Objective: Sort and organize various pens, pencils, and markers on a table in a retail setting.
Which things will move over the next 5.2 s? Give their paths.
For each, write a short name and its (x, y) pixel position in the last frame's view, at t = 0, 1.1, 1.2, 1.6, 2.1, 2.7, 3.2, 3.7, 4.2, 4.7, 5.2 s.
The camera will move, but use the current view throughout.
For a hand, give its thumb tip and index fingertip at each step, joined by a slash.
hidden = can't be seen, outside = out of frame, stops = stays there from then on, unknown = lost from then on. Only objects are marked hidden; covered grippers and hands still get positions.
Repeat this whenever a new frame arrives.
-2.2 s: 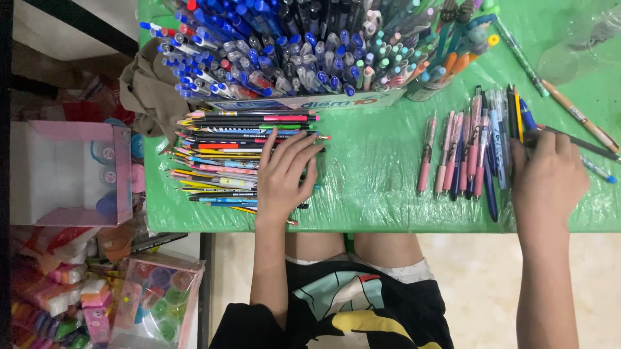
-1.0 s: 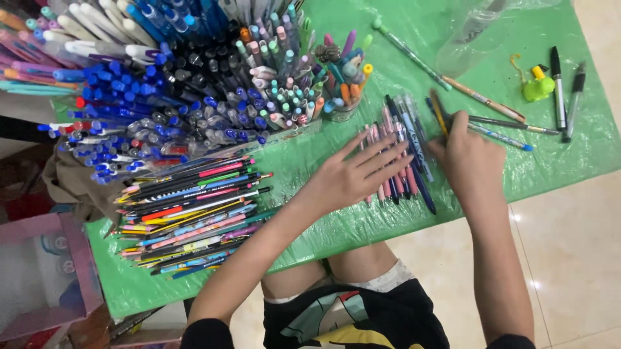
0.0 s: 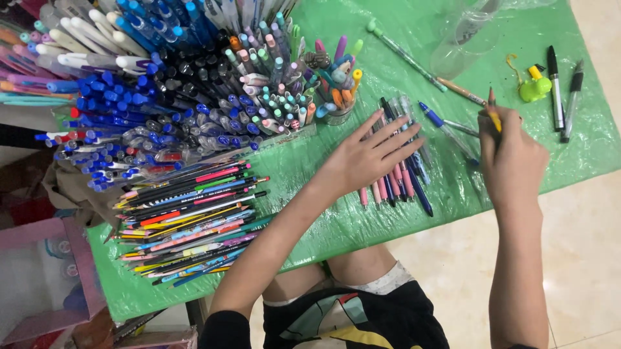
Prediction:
bunch of black, yellow and red pencils: (498, 128) (356, 130) (350, 125) (290, 151) (189, 194) (206, 199) stops
pink pencil with black end: hidden hidden hidden hidden hidden hidden hidden (231, 237) (285, 237) (319, 220) (296, 224)
left hand: (392, 162)/(423, 137) (341, 137)/(362, 135) (335, 138)/(355, 136) (203, 167)/(216, 118) (95, 179)/(139, 173) (203, 241)/(187, 226) (214, 251)/(190, 238) (223, 239)/(187, 232) (268, 248)/(257, 243) (304, 233)/(300, 217) (286, 248)/(278, 246)
right hand: (483, 130)/(496, 120) (351, 145)/(332, 150) (333, 151)/(325, 146) (285, 177)/(281, 167) (214, 205)/(191, 182) (266, 229)/(265, 208) (262, 220)/(264, 210) (290, 192)/(291, 190) (352, 184)/(338, 179) (388, 173)/(376, 163) (268, 229)/(259, 214)

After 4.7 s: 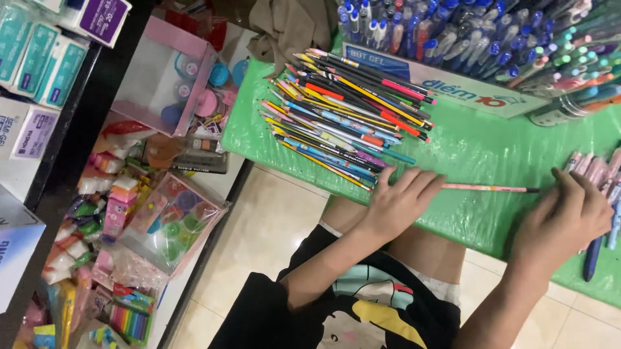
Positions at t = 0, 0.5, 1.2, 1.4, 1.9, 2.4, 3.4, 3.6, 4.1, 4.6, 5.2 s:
pink pencil with black end: (478, 188) (471, 173) stops
silver and teal pencil: (369, 145) (373, 142) (434, 178) (446, 186) (464, 200) (471, 178) stops
silver and teal pencil: hidden hidden hidden hidden hidden hidden hidden hidden (451, 157) (480, 164) (469, 168)
left hand: (429, 192)/(441, 176) (405, 192)/(406, 183) (397, 175)/(402, 159) (408, 187)/(409, 162) (401, 194)/(392, 184) (415, 182)/(417, 168) (354, 151)/(352, 139) (350, 150)/(349, 136) (390, 160)/(389, 137) (411, 167)/(420, 147) (346, 156)/(352, 140)
right hand: (548, 202)/(549, 185) (411, 164)/(415, 145) (496, 185)/(488, 181) (503, 193)/(506, 187) (544, 203)/(537, 210) (547, 180)/(550, 178) (374, 160)/(374, 143) (376, 157)/(378, 142) (523, 162)/(515, 159) (548, 175)/(540, 171) (382, 179)/(390, 164)

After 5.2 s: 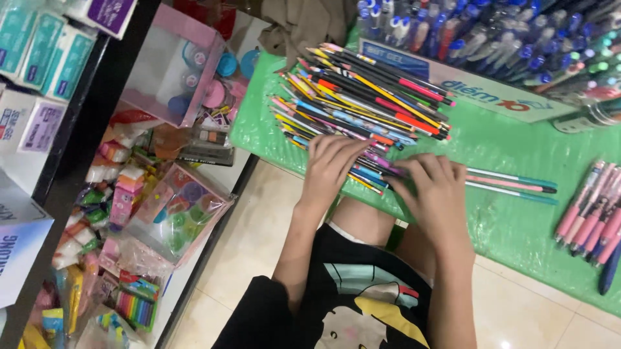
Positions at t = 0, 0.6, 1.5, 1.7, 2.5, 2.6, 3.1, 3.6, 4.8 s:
black pencil with white lettering: hidden (455, 181) (482, 182) (483, 185) (511, 163) (512, 160) (487, 163) stops
yellow and black pencil: hidden hidden hidden hidden hidden hidden hidden (428, 156) (490, 165)
left hand: (358, 155)/(366, 139) (384, 170)/(385, 150) (398, 172)/(403, 158) (401, 177)/(404, 163) (436, 164)/(457, 147) (428, 168)/(453, 148) (347, 139)/(350, 125) (349, 140)/(355, 119) (378, 142)/(385, 127)
right hand: (394, 181)/(404, 165) (514, 200)/(530, 196) (529, 203)/(559, 200) (531, 202)/(563, 201) (538, 178)/(543, 171) (520, 175)/(527, 162) (376, 183)/(377, 169) (490, 176)/(493, 167) (539, 202)/(549, 199)

